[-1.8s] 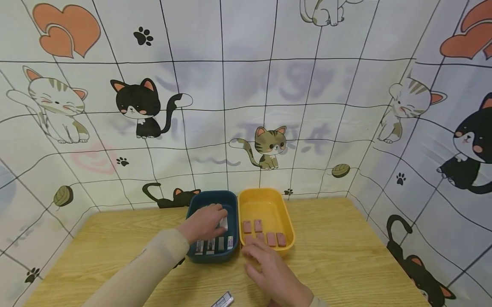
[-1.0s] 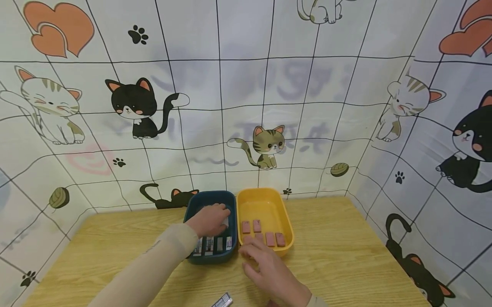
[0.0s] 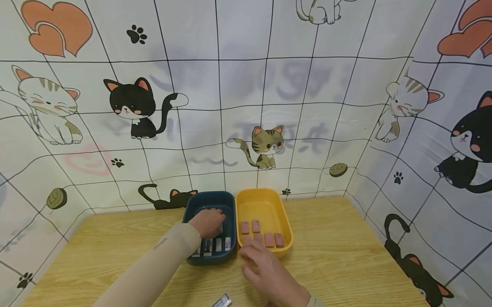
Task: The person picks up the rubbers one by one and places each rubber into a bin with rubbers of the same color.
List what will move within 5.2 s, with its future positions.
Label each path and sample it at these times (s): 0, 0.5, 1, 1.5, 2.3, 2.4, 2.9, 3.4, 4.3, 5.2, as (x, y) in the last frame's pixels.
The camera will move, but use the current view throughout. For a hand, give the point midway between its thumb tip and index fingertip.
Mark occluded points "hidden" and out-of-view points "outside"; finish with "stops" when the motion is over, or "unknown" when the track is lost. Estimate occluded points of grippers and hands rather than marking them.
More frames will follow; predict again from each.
left hand: (225, 227) (223, 229) (222, 228) (215, 218) (212, 234) (212, 236) (218, 246) (226, 253) (239, 262) (247, 271)
right hand: (241, 262) (242, 263) (242, 264) (244, 262) (256, 254) (257, 254) (263, 252) (269, 253) (280, 258) (290, 272)

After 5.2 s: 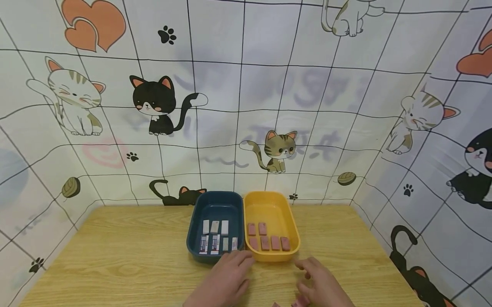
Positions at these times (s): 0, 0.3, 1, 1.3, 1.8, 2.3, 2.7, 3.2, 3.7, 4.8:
pink eraser: (301, 301) (301, 301) (301, 301) (301, 301) (300, 298) (297, 283) (295, 274) (290, 258) (284, 243) (278, 227)
left hand: (257, 272) (258, 276) (264, 285) (264, 287) (261, 287) (258, 285) (258, 281) (257, 274) (256, 270) (255, 265)
right hand: (298, 275) (299, 284) (297, 299) (297, 300) (296, 293) (297, 283) (294, 276) (289, 257) (284, 244) (278, 229)

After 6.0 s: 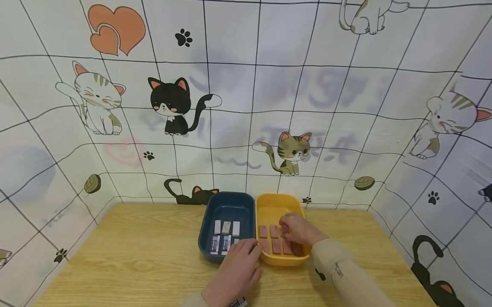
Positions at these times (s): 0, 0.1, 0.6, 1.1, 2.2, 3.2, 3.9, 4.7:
left hand: (264, 257) (264, 257) (264, 257) (262, 258) (253, 272) (247, 290) (248, 306) outside
right hand: (285, 233) (285, 233) (284, 233) (290, 229) (295, 243) (288, 261) (280, 276) (274, 285)

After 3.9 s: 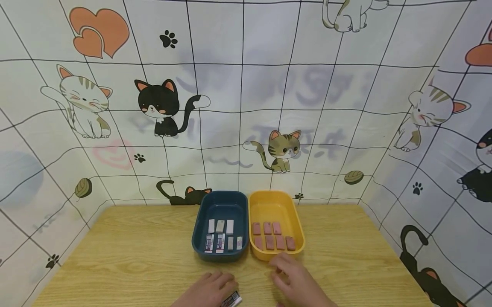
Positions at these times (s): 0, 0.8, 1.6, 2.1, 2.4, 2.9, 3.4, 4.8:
white eraser in printed sleeve: (232, 301) (232, 301) (230, 303) (227, 301) (227, 299) (229, 283) (230, 262) (229, 230)
left hand: (241, 304) outside outside (239, 306) (240, 301) (239, 281) (236, 263) (233, 232)
right hand: (272, 273) (266, 281) (265, 282) (262, 284) (261, 285) (259, 283) (256, 280) (261, 280)

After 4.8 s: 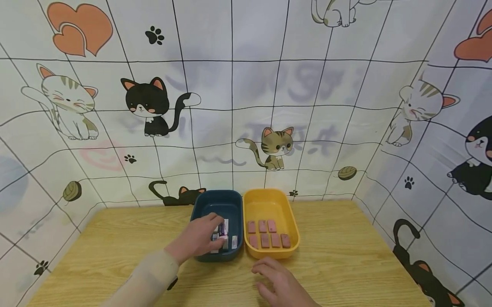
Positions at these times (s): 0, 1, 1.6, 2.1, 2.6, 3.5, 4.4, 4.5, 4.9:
white eraser in printed sleeve: (223, 230) (232, 220) (235, 224) stops
left hand: (227, 232) (236, 222) (237, 228) (236, 229) (235, 228) (226, 229) (237, 253) (238, 257) (243, 267)
right hand: (256, 279) (257, 269) (257, 267) (257, 270) (258, 270) (262, 266) (274, 283) (275, 287) (272, 299)

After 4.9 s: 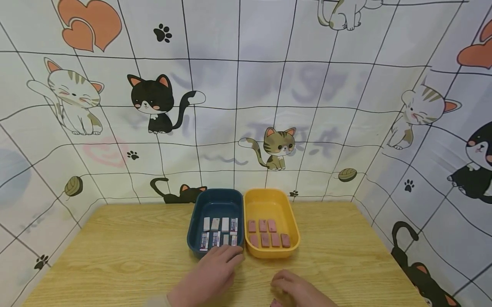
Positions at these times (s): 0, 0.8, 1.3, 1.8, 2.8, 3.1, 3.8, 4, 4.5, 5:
pink eraser: (276, 304) (276, 304) (276, 303) (276, 300) (283, 269) (283, 259) (286, 235) (286, 230) (284, 222) (282, 221)
left hand: (244, 265) (250, 287) (251, 289) (252, 289) (256, 282) (258, 277) (263, 272) (264, 271) (267, 268) (271, 268)
right hand: (272, 297) (272, 306) outside (274, 304) (282, 270) (283, 258) (287, 236) (287, 231) (286, 224) (283, 222)

